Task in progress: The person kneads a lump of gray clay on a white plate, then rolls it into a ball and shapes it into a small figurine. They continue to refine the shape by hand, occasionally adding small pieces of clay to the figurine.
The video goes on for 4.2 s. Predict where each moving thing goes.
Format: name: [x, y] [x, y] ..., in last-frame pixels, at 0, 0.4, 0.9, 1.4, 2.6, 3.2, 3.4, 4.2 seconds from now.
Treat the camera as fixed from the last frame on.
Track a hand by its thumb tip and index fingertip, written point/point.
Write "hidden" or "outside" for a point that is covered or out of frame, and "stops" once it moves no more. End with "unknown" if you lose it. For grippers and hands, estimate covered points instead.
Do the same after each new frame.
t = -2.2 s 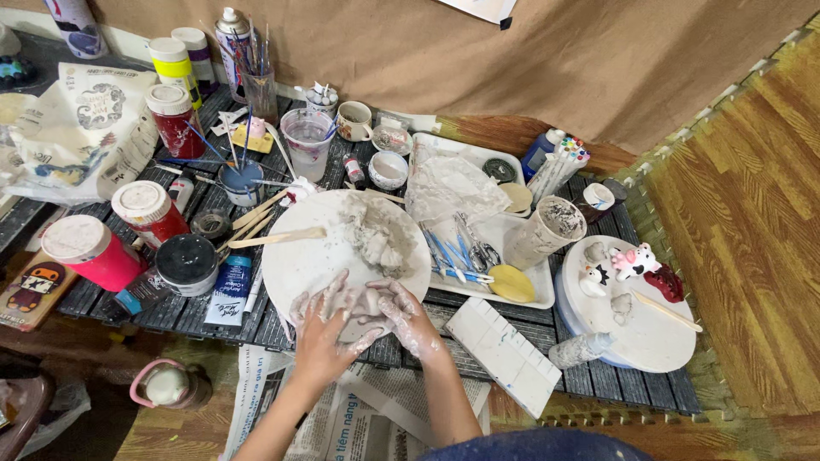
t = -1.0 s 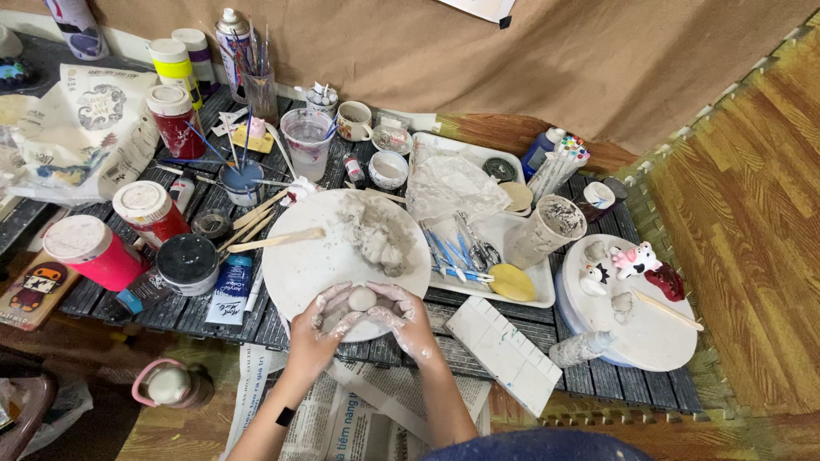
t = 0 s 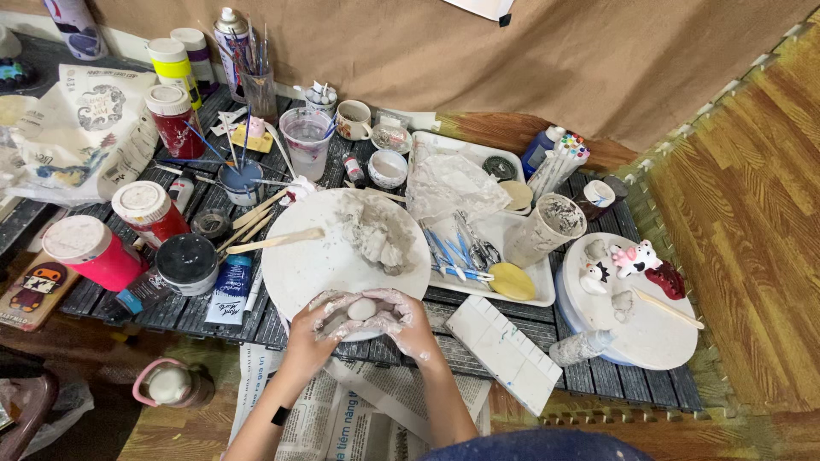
small gray clay ball: [363, 309] [362, 311] [365, 306] [364, 310] [346, 314] [342, 295] stops
left hand: [351, 327]/[351, 296] [355, 330]/[342, 281] [361, 331]/[342, 287] [356, 330]/[357, 296] [352, 336]/[348, 298] [350, 311]/[344, 286] [343, 312]/[342, 282] [357, 303]/[331, 257]
right hand: [370, 320]/[367, 294] [374, 321]/[371, 292] [375, 316]/[374, 293] [371, 322]/[369, 295] [380, 317]/[379, 291] [384, 287]/[384, 278] stops

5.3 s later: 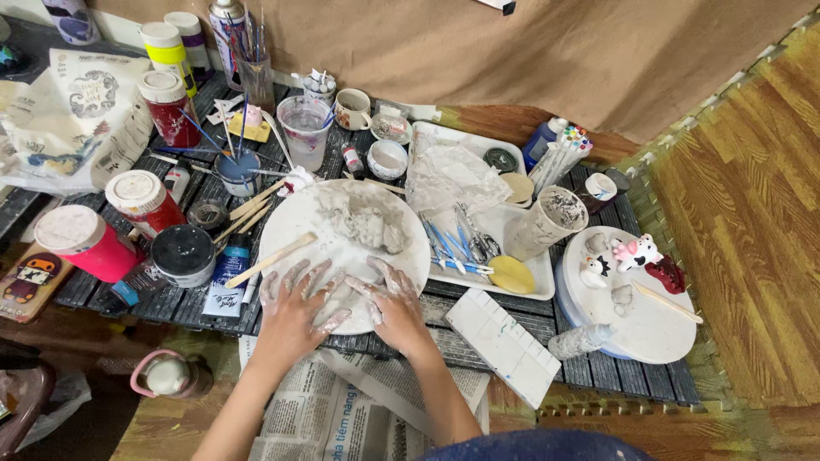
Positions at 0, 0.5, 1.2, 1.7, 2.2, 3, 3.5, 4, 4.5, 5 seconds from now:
small gray clay ball: [338, 293] [340, 294] [342, 294] [336, 276] stops
large gray clay lump: [366, 224] [366, 224] [366, 224] [366, 224] [366, 224] [365, 207] [365, 219] [362, 211] [363, 215] [365, 220]
left hand: [335, 323]/[338, 281] [340, 311]/[330, 265] [328, 328]/[327, 290] [335, 329]/[334, 281] [340, 319]/[334, 274] [350, 179]/[370, 182] [365, 190]/[364, 196] [338, 194]/[344, 176] [360, 228]/[366, 204] [357, 225]/[358, 214]
right hand: [371, 304]/[349, 278] [369, 292]/[361, 273] [355, 301]/[355, 283] [375, 297]/[367, 273] [425, 267]/[419, 287] [375, 176]/[368, 175] [372, 179]/[361, 201] [364, 200]/[361, 194] [362, 218]/[372, 204] [358, 220]/[367, 220]

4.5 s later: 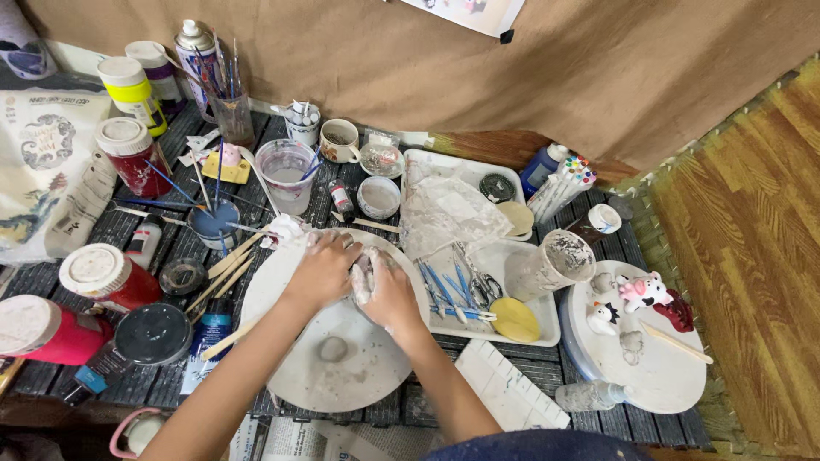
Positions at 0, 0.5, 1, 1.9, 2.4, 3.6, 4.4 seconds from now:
left hand: [354, 274]/[360, 246] [351, 268]/[351, 254] [324, 279]/[329, 245] [367, 321]/[354, 250] [351, 295]/[341, 251] [331, 263]/[342, 253] [321, 259]/[344, 224]
right hand: [356, 268]/[368, 249] [353, 267]/[362, 264] [345, 320]/[356, 268] [357, 253]/[371, 293] [419, 254]/[394, 263] [379, 253]/[369, 248] [352, 281]/[347, 260]

